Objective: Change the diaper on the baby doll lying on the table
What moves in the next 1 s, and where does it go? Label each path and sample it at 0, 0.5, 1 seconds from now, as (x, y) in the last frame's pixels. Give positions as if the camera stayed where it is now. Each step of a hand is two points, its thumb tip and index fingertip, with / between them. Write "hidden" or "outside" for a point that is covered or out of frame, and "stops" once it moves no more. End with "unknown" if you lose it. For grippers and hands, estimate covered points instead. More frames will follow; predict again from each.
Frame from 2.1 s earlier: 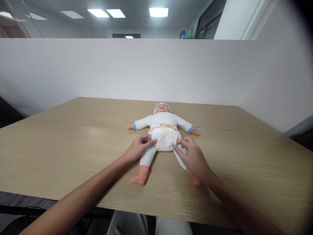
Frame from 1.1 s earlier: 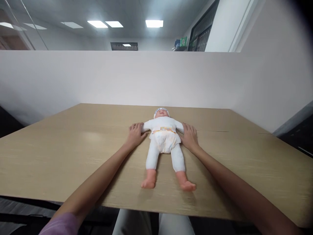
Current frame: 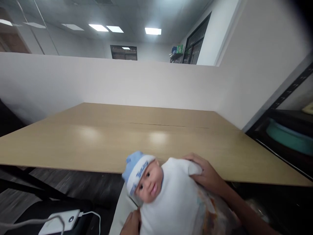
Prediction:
baby doll in white outfit: (183, 206) outside outside
white disposable diaper: (215, 214) outside outside
left hand: (156, 209)/(151, 188) (151, 202)/(149, 196) (139, 228)/(137, 219)
right hand: (188, 171)/(182, 161) (169, 214)/(162, 204) (200, 224)/(197, 219)

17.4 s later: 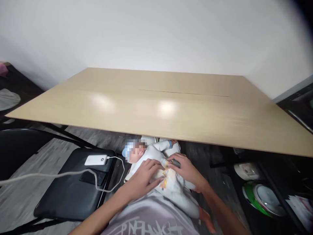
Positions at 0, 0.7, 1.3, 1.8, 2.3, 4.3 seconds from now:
baby doll in white outfit: (157, 171) (157, 171) (159, 167) (154, 169) (153, 174) (152, 176)
white disposable diaper: (171, 181) (180, 188) (189, 191) (182, 170) (178, 154) (176, 161)
left hand: (163, 179)/(165, 172) (163, 193)/(163, 191) (182, 180)/(183, 166) (181, 179)/(186, 169) (172, 185)/(183, 175) (180, 206)/(178, 189)
right hand: (169, 164)/(168, 163) (175, 174)/(179, 179) (189, 198)/(189, 193) unknown

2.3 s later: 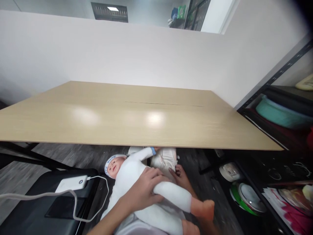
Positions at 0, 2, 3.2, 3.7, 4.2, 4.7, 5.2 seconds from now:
baby doll in white outfit: (142, 189) (141, 192) (135, 195) (166, 182) (160, 148) (157, 130) (155, 106)
white disposable diaper: (167, 163) (166, 172) (164, 169) stops
left hand: (162, 195)/(171, 182) (172, 219)/(169, 200) (163, 213)/(165, 211) (131, 161)/(126, 143) (137, 138)/(139, 126) (135, 125)/(131, 122) (139, 103)/(134, 98)
right hand: (170, 167)/(172, 167) (173, 156)/(168, 156) (139, 175)/(135, 167) (183, 150)/(181, 138) (180, 135)/(180, 131) (174, 124)/(174, 122) (169, 105)/(171, 102)

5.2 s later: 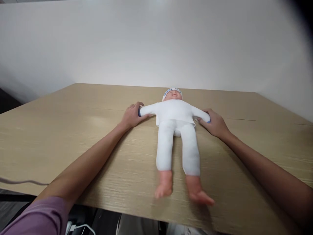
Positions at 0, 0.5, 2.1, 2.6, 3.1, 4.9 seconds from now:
baby doll in white outfit: (176, 120) (174, 111) stops
white disposable diaper: (189, 230) (189, 230) (189, 230) (189, 230) outside (175, 208)
left hand: (150, 115)/(144, 107) (142, 109)/(139, 105) (136, 120)/(139, 112) outside outside unknown
right hand: (198, 119)/(201, 113) (201, 114)/(205, 108) (215, 132)/(213, 122) outside outside (173, 211)/(165, 182)

